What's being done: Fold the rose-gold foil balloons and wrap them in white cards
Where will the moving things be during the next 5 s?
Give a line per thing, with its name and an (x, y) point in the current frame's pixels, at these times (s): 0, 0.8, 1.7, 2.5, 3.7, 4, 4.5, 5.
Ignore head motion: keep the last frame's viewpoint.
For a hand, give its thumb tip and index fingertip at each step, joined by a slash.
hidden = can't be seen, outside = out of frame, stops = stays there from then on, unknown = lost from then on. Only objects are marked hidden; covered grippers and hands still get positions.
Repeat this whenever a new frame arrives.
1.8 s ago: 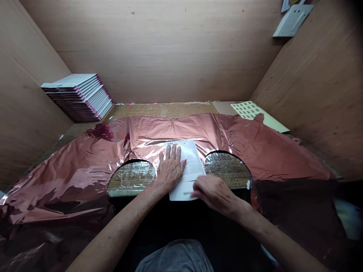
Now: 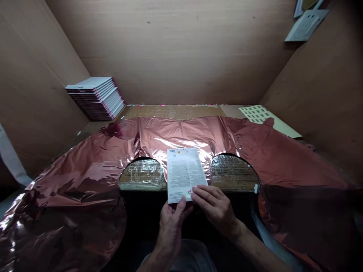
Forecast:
white printed card envelope: (186, 175) (127, 109) (89, 82) stops
rose-gold foil balloon: (179, 136) (179, 136) (179, 136) (150, 152) (169, 146) (186, 150) (179, 148) (186, 149)
left hand: (184, 199)/(186, 195) (111, 117)/(112, 125) (79, 121)/(73, 117) outside (126, 151)/(114, 138) (179, 143)/(168, 134) (194, 143)/(186, 133) (200, 144)/(192, 133)

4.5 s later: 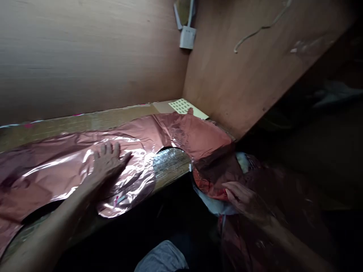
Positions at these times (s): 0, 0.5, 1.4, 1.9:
rose-gold foil balloon: (122, 162) (125, 161) (132, 150) (132, 162)
left hand: (132, 153)/(121, 144) (136, 152)/(126, 143) (125, 154)/(119, 155) (109, 168)/(103, 160)
right hand: (232, 190)/(224, 186) (230, 192)/(230, 197) (166, 169)/(159, 164) (144, 168)/(141, 162)

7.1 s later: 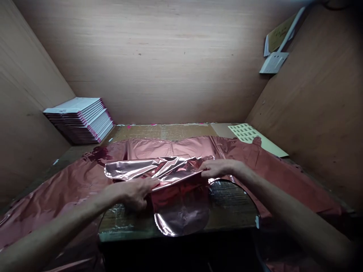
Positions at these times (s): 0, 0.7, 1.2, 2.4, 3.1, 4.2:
rose-gold foil balloon: (173, 185) (173, 176) (179, 190) (181, 196) (186, 230) (178, 205)
left hand: (151, 204)/(162, 189) (164, 153)/(156, 148) (179, 173)/(177, 162) (173, 203)/(163, 186) (180, 267)/(184, 213) (166, 175)/(163, 175)
right hand: (200, 173)/(204, 174) (191, 154)/(194, 160) (190, 175)/(193, 172) (189, 194)/(194, 197) (198, 227)/(185, 218) (181, 189)/(185, 183)

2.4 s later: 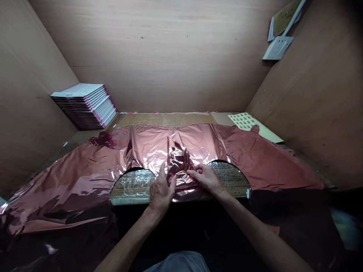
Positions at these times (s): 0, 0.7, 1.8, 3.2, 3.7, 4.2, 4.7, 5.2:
rose-gold foil balloon: (181, 172) (185, 195) (179, 181) hidden (180, 211) (180, 214) (195, 204) (197, 201)
white printed card envelope: hidden hidden hidden outside (164, 173) (164, 170) (171, 156) (185, 152)
left hand: (174, 177)/(165, 164) (180, 217)/(183, 183) (168, 155)/(165, 156) outside (161, 178)/(155, 170) (159, 186)/(160, 190) (167, 180)/(167, 184) (188, 186)/(181, 176)
right hand: (188, 171)/(193, 175) (195, 196)/(185, 188) (181, 168)/(185, 163) unknown

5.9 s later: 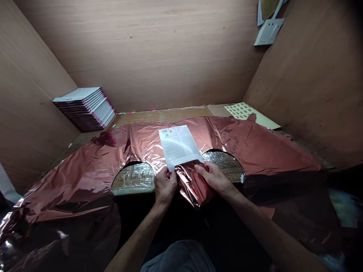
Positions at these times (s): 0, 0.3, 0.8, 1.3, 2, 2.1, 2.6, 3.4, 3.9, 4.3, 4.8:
rose-gold foil balloon: (194, 183) (200, 186) (198, 187) (190, 184) (190, 185) (188, 183) (174, 197) hidden hidden hidden hidden
white printed card envelope: (180, 147) (182, 149) (183, 148) (178, 150) (182, 146) (179, 144) (150, 161) (170, 163) (178, 164) (182, 175) (182, 171)
left hand: (177, 170)/(175, 176) (184, 172)/(183, 172) (181, 171)/(181, 171) (175, 170)/(175, 174) (182, 172)/(179, 174) (179, 168)/(176, 172) (131, 175)/(165, 162) (159, 164)/(185, 162) (162, 155)/(160, 160) (184, 171)/(188, 157) (185, 167)/(184, 156)
right hand: (196, 166)/(201, 173) (198, 168)/(200, 172) (197, 170)/(195, 170) (192, 169)/(193, 170) (197, 168)/(197, 169) (194, 168)/(196, 164) (188, 212)/(175, 198) (167, 186)/(170, 178) (178, 192)/(166, 186) (167, 156)/(168, 141) (186, 182)/(186, 181)

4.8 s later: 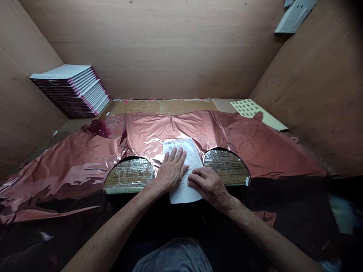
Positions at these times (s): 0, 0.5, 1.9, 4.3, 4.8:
white printed card envelope: (184, 171) (192, 168) (186, 164) (54, 68) (8, 74)
left hand: (187, 166)/(186, 154) (191, 164)/(191, 151) (179, 186)/(173, 191) (87, 72)/(71, 59) (19, 197)/(23, 188)
right hand: (190, 183)/(189, 182) (206, 217)/(207, 202) (195, 191)/(191, 179) unknown

